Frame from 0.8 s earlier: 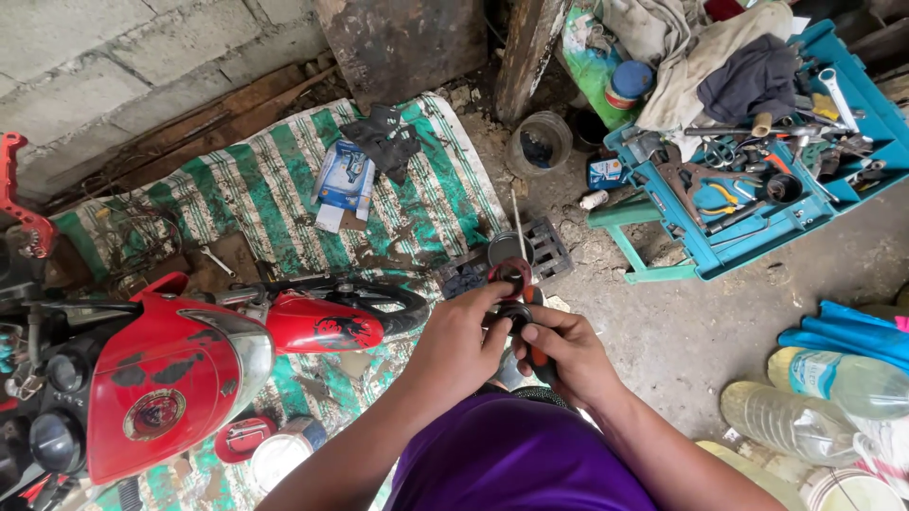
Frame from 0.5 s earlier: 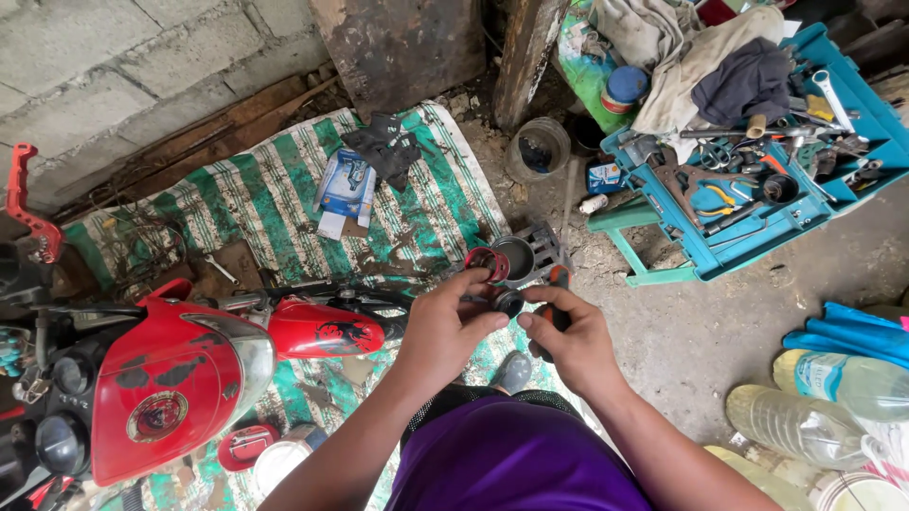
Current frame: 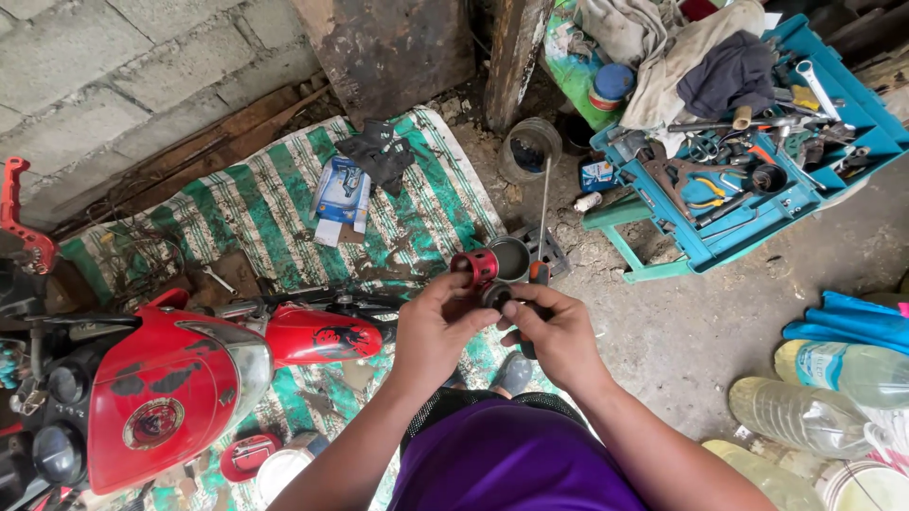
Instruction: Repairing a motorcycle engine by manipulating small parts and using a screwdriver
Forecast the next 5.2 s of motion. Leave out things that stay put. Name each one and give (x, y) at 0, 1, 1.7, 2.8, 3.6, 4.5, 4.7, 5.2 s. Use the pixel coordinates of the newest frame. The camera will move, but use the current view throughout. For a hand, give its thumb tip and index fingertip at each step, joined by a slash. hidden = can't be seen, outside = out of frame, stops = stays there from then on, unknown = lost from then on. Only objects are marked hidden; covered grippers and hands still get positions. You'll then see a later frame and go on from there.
long screwdriver with orange and black handle: (540, 260) (553, 243) (537, 256) (548, 257) (569, 250) (552, 246) (550, 246) (531, 259)
small red metal pipe fitting: (476, 267) (474, 281) (495, 289) (475, 285) (456, 291) (454, 289) (446, 304) (470, 373)
black rubber ring coupler: (498, 298) (491, 306) (505, 320) (515, 329) (521, 331) (512, 322) (514, 326) (510, 348)
left hand: (502, 317)/(474, 283) (485, 320)/(472, 296) (492, 327)/(491, 305) (484, 311)/(474, 304) (472, 303)/(456, 306) (466, 295)/(458, 303) (458, 309)/(446, 313) (485, 342)/(503, 337)
right hand: (509, 309)/(506, 296) (519, 312)/(509, 307) (513, 355)/(517, 300) (508, 356)/(519, 312) (513, 360)/(524, 314) (506, 349)/(513, 304) (509, 353)/(513, 306) (510, 381)/(502, 328)

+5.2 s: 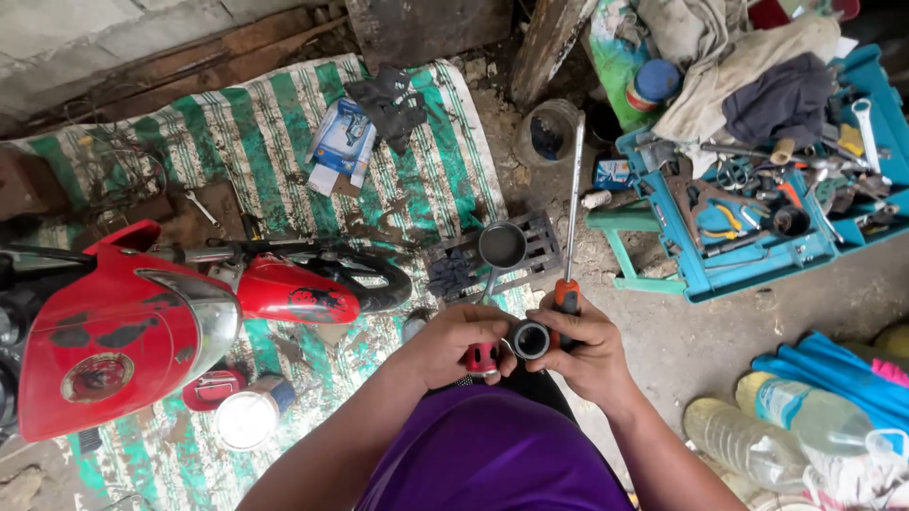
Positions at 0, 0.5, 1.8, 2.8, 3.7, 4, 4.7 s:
long screwdriver with orange and black handle: (570, 255) (546, 284) (434, 365) (158, 442) outside outside outside
small red metal pipe fitting: (483, 358) (461, 359) hidden hidden outside outside outside
black rubber ring coupler: (530, 339) (496, 338) (267, 419) outside outside outside outside
left hand: (502, 329)/(519, 328) (474, 335)/(489, 323) (244, 430)/(257, 411) outside outside outside outside
right hand: (530, 371)/(528, 319) (529, 400)/(534, 340) (490, 378)/(451, 355) (168, 417)/(152, 421) outside outside outside

